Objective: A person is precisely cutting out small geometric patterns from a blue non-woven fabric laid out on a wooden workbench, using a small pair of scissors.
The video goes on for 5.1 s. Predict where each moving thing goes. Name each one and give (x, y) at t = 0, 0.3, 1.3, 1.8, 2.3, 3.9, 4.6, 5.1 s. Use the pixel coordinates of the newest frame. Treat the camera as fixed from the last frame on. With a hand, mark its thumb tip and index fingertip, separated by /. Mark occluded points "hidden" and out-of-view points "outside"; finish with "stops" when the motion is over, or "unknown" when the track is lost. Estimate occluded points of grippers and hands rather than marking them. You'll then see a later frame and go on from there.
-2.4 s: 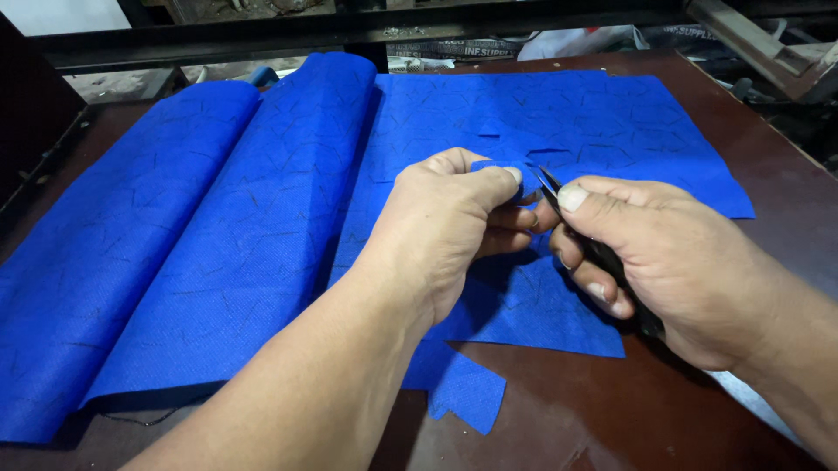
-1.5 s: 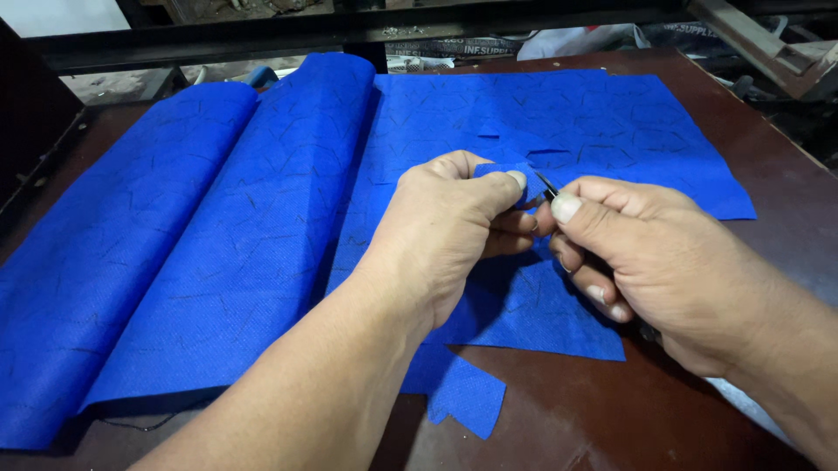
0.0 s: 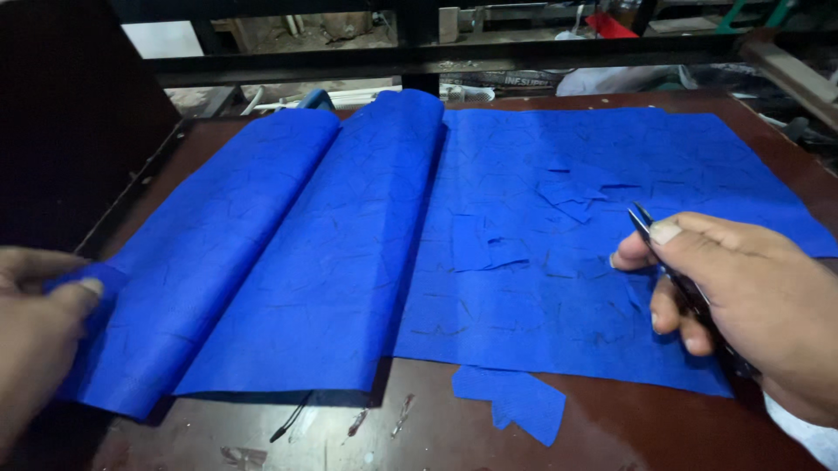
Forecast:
black thread snips: (683, 285) (704, 291) hidden hidden (785, 250) hidden hidden (829, 261)
large blue marked fabric sheet: (419, 249) (419, 249) (410, 244) (436, 249) (424, 256) (449, 267) (465, 275) (469, 278)
small blue fabric cutout: (94, 281) (81, 297) (88, 268) (45, 280) stops
left hand: (87, 277)/(80, 260) (61, 300)/(61, 269) (107, 291)/(108, 277) (131, 313)/(110, 295) (163, 307)/(125, 256) (201, 305)/(165, 283) (160, 331)/(139, 304) (228, 282)/(171, 264)
right hand: (660, 222)/(618, 266) (676, 228)/(636, 271) unknown

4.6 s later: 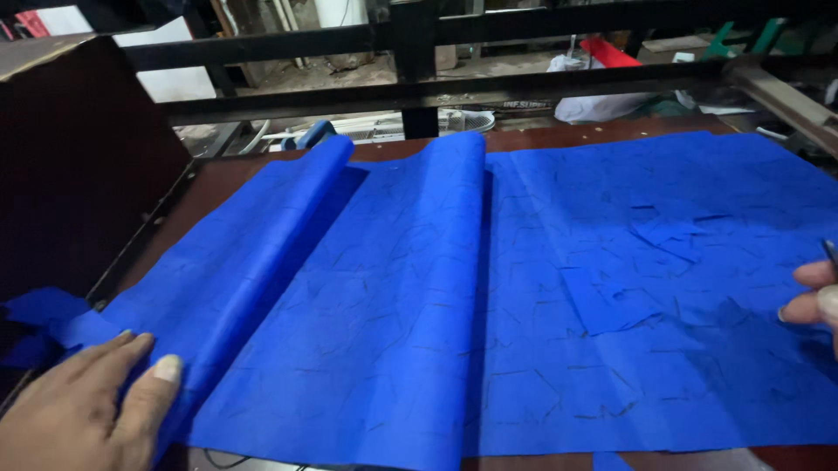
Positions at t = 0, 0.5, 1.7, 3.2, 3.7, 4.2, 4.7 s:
black thread snips: hidden (827, 279) (385, 225) outside outside (783, 291) (789, 325)
large blue marked fabric sheet: (465, 301) (469, 304) (458, 299) (499, 304) (487, 282) stops
small blue fabric cutout: (81, 327) (81, 327) (88, 313) (94, 311) (94, 311) (94, 311) hidden
left hand: (170, 364)/(150, 337) (236, 314)/(181, 298) (107, 334)/(125, 326) (469, 313)/(409, 207) (668, 448)/(627, 323) (521, 341)/(437, 249) (722, 456)/(675, 356)

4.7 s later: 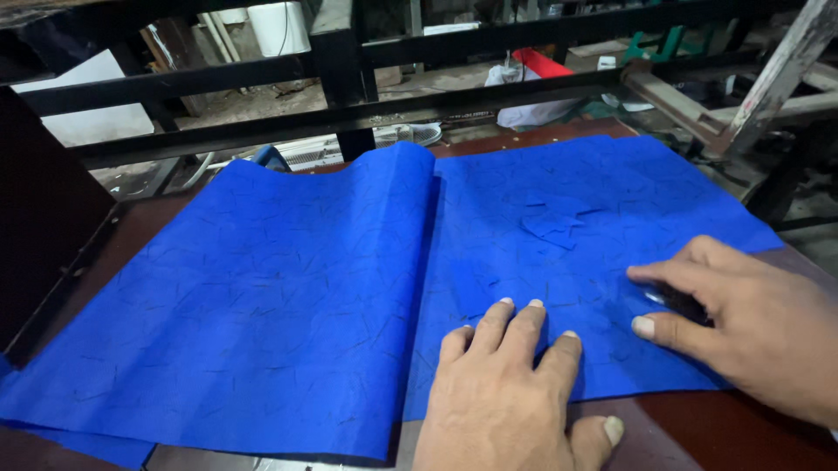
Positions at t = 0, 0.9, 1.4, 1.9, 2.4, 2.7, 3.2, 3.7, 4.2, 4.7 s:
black thread snips: (674, 301) (718, 243) (749, 276) (760, 346) (722, 304) (710, 330) (680, 336) (689, 342) (687, 342) (686, 349)
large blue marked fabric sheet: (412, 288) (406, 286) (408, 282) (410, 276) (419, 277) (422, 277) (410, 261) stops
left hand: (613, 429)/(572, 343) (602, 303)/(589, 327) (547, 282)/(597, 273) (555, 264)/(600, 270) (644, 273)/(649, 299) (632, 283)/(640, 311) (558, 254)/(545, 284) (549, 260)/(573, 310) (545, 265)/(545, 276) (552, 272)/(559, 273)
right hand: (639, 323)/(627, 273) (648, 235)/(643, 235) (695, 231)/(669, 238) (736, 233)/(677, 288) (650, 273)/(678, 273) (641, 295)/(667, 301) (669, 282)/(623, 282) (681, 291)/(625, 290) (676, 287)/(624, 298) (664, 292)/(626, 317)

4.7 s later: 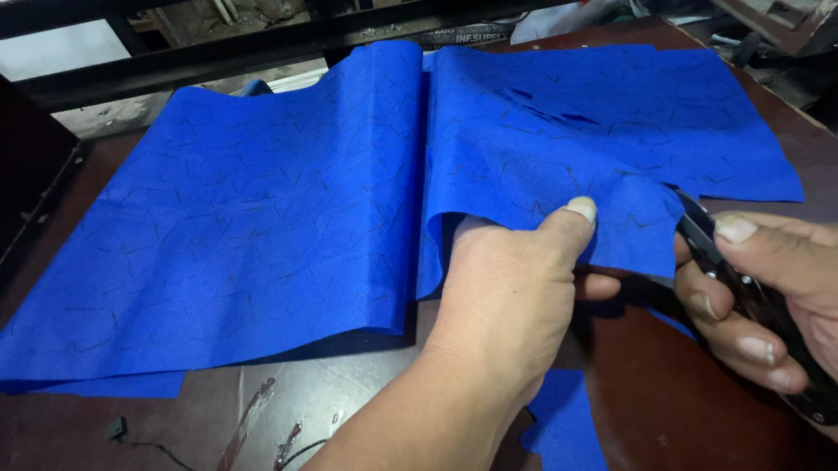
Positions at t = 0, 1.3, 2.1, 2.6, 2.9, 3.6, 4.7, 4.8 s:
black thread snips: (744, 290) (754, 290) (755, 288) (743, 280) (734, 287) (727, 281) stops
left hand: (587, 199)/(594, 201) (607, 211)/(624, 275) (611, 217)/(628, 289) (604, 213)/(621, 282) (590, 216)/(634, 252) (601, 228)/(641, 275) (605, 235)/(636, 277) (603, 237)/(636, 273)
right hand: (722, 223)/(668, 255) (727, 223)/(691, 261) (717, 217)/(715, 284) (712, 209)/(710, 283) (711, 213)/(685, 302) (706, 214)/(688, 295) (713, 203)/(692, 286) (705, 207)/(690, 282)

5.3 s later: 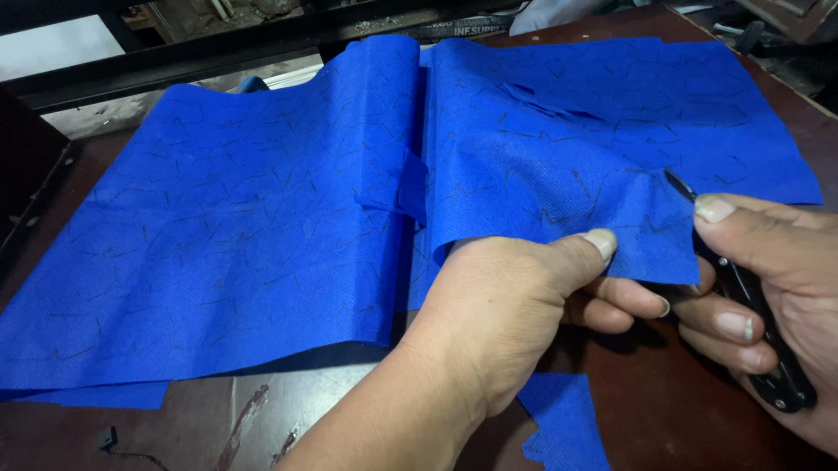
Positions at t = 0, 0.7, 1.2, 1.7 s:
black thread snips: (733, 280) (743, 285) (771, 210) (736, 230)
left hand: (612, 238)/(651, 282) (610, 229)/(639, 281) (571, 199)/(616, 215) (570, 214)/(613, 220)
right hand: (697, 203)/(701, 277) (708, 209)/(695, 285) (763, 159)/(679, 198) (720, 193)/(661, 251)

